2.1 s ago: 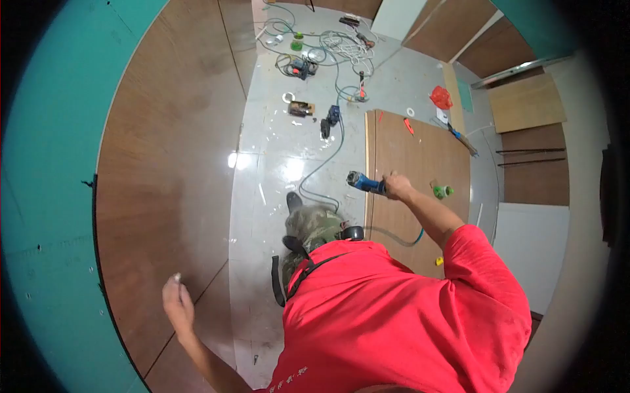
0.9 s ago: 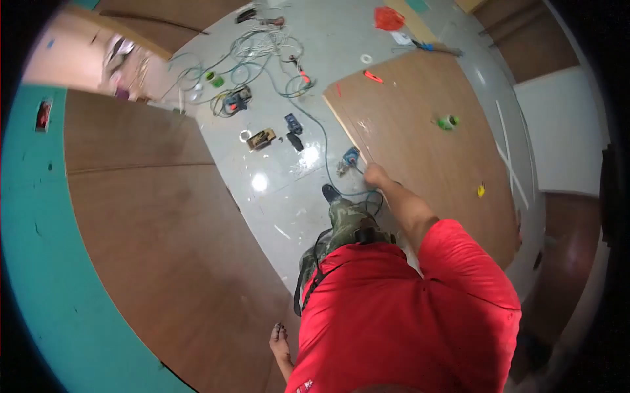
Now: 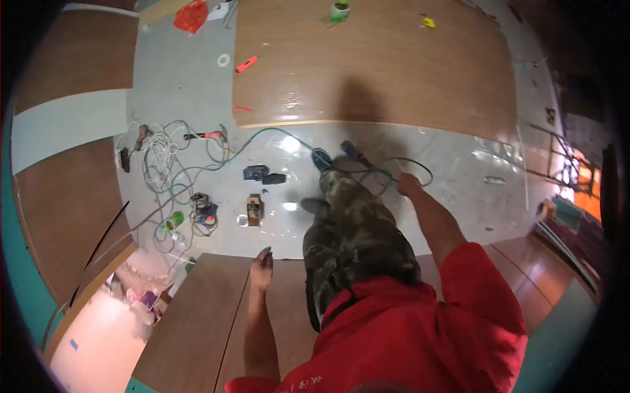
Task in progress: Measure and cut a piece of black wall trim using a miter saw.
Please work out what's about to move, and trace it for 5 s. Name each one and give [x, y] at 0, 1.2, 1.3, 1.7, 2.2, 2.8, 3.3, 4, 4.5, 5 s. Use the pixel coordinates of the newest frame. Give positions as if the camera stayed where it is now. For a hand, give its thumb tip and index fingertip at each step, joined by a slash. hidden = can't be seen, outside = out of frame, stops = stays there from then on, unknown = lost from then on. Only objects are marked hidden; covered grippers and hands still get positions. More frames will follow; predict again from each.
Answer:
blue pneumatic nail gun with hose: [352, 152] [380, 157] stops
red carpenter's pencil: [267, 253] [265, 146] [273, 155] [340, 212] hidden hidden hidden [533, 285] [525, 287] hidden
black tape measure: hidden hidden hidden hidden hidden [410, 322] [458, 316] [540, 276] [557, 204] [562, 210]
left hand: [267, 257]/[268, 249] [265, 153]/[262, 155] [273, 162]/[270, 163] [328, 215]/[323, 213] [415, 273]/[418, 265] [475, 268]/[475, 263] [496, 231]/[495, 227] [538, 272]/[532, 276] [558, 199]/[556, 201] [561, 208]/[560, 207]
right hand: [401, 186]/[402, 183] [345, 226]/[345, 228] [344, 225]/[339, 230] [353, 239]/[360, 219] [406, 260]/[405, 257] [420, 314]/[414, 307] [457, 313]/[455, 312] [536, 283]/[533, 280] [529, 285]/[526, 281] [519, 263]/[517, 258]

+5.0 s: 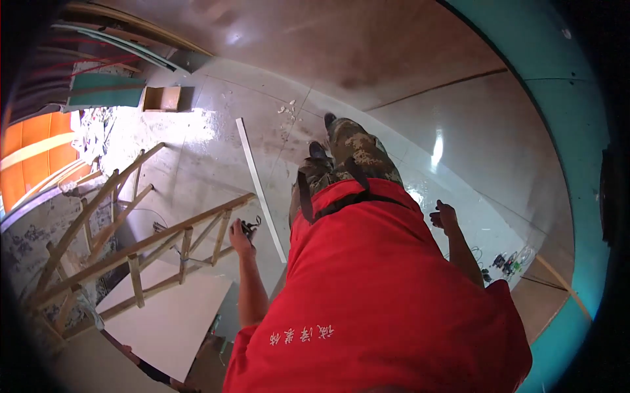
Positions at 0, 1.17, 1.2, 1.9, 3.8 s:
black tape measure: [246, 230] [287, 167] [293, 166] [474, 239] [553, 275]
left hand: [237, 221]/[239, 221] [282, 150]/[292, 154] [289, 152]/[299, 155] [472, 248]/[475, 238] [554, 276]/[552, 275]
right hand: [437, 200]/[435, 208] [402, 227]/[403, 218] [399, 234]/[401, 223] [487, 285]/[486, 276] [524, 284]/[519, 285]

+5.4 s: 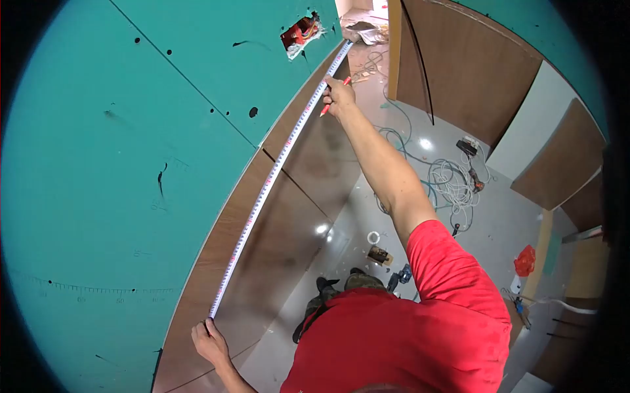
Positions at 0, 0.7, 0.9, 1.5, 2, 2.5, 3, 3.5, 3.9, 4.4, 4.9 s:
red carpenter's pencil: [335, 97] [320, 121] [325, 137] [281, 188] [274, 185] [348, 201] [456, 224] [462, 187] [449, 109] [391, 79] [417, 30]
black tape measure: [209, 325] [211, 323] [202, 333] [164, 357] [163, 359] [231, 349] [276, 286] [362, 191] [374, 139] [378, 94] [366, 67]
long black trim strip: [421, 59] [421, 59] [421, 59] [421, 59] [421, 59] [421, 59] [421, 59] [421, 59] [421, 59] [421, 59] [414, 35]
left hand: [208, 323]/[206, 327] [214, 318]/[208, 319] [206, 324]/[202, 331] [164, 350]/[161, 357] [164, 352]/[162, 360] [228, 345]/[227, 349] [280, 278]/[282, 281] [362, 185]/[368, 183] [373, 134]/[376, 132] [373, 87]/[374, 91] [359, 60]/[358, 64]
right hand: [325, 77]/[327, 82] [319, 98]/[315, 99] [313, 113]/[307, 121] [257, 164]/[254, 172] [251, 169]/[251, 174] [336, 179]/[333, 182] [458, 207]/[453, 209] [461, 173]/[458, 176] [444, 100]/[443, 104] [386, 79]/[388, 85] [415, 28]/[417, 33]

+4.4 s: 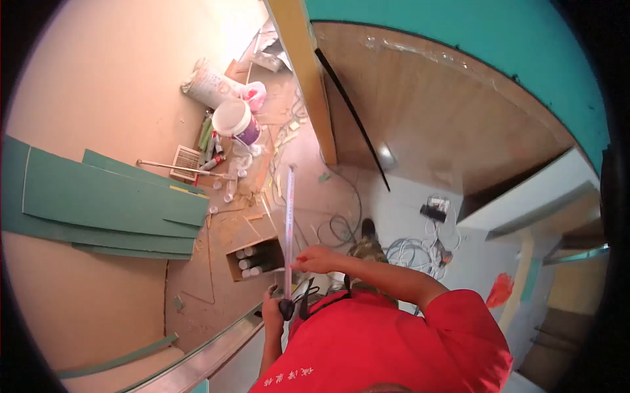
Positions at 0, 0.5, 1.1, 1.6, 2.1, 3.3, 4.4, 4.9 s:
red carpenter's pencil: [303, 258] [349, 100] [360, 104] [347, 195] [218, 276] [222, 267] [246, 259] [232, 305]
black tape measure: [285, 309] [263, 236] [221, 104] [281, 120] [290, 276] outside outside outside
long black trim strip: [356, 116] [355, 124] [383, 138] [373, 218] [297, 282] outside outside outside
left hand: [276, 302]/[281, 293] [250, 224]/[253, 217] [222, 94]/[233, 93] [294, 114]/[296, 124] [310, 301]/[294, 301] outside outside outside
right hand: [294, 274]/[300, 271] [344, 98]/[349, 104] [352, 102]/[359, 107] [343, 174]/[357, 180] [242, 273]/[249, 284] [224, 288]/[233, 292] [236, 278]/[240, 281] [221, 327]/[231, 327]

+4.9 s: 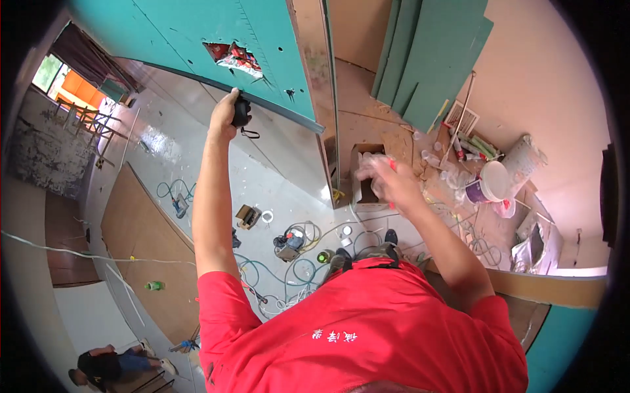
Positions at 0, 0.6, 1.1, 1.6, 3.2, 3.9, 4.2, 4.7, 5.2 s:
red carpenter's pencil: [393, 182] [345, 145] [512, 144] hidden [311, 294] [273, 312] [270, 286] [230, 329] hidden
black tape measure: [240, 112] [242, 112] [265, 131] [318, 263] hidden hidden [379, 371] outside outside
long black trim strip: [236, 92] [233, 96] [253, 124] [307, 272] [424, 303] [464, 299] hidden hidden hidden
left hand: [237, 90]/[243, 98] [237, 90]/[246, 96] [247, 114]/[256, 116] [298, 263]/[305, 255] [469, 291]/[470, 288] [429, 308]/[433, 306] [372, 377]/[373, 375] outside outside
right hand: [373, 162]/[364, 166] [324, 125]/[322, 135] [494, 142]/[488, 139] [348, 71]/[331, 60] [318, 302]/[323, 301] [275, 317]/[282, 318] [276, 293]/[281, 291] [228, 337]/[234, 335] [171, 370]/[176, 368]

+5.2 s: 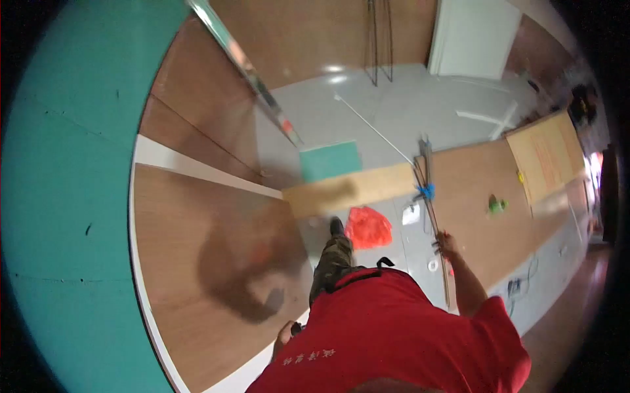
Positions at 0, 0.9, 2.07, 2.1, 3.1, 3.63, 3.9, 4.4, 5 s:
red carpenter's pencil: hidden hidden [384, 2] [383, 2] outside [260, 6] [242, 17] [225, 23] [197, 33]
black tape measure: [296, 329] [326, 61] [367, 9] [367, 9] [328, 24] [294, 42] [292, 44] [316, 39] [357, 49]
black trim strip: [390, 39] [390, 39] [392, 62] [390, 62] [296, 98] [298, 148] [311, 157] [371, 154] [415, 142]
bunch of black trim strips: [373, 41] [373, 41] [369, 7] [370, 7] outside [261, 9] [244, 21] [235, 12] [207, 41]
left hand: [298, 330]/[300, 329] [324, 55]/[328, 56] [371, 8]/[368, 10] [371, 8]/[369, 11] [309, 14]/[307, 20] [278, 42]/[279, 47] [275, 47]/[275, 52] [305, 45]/[305, 50] [360, 56]/[361, 61]
right hand: [437, 230]/[434, 237] [437, 109]/[436, 119] [379, 0]/[382, 2] [378, 0]/[380, 1] outside [259, 8]/[259, 9] [241, 19]/[243, 21] [234, 12]/[230, 14] [202, 39]/[201, 44]

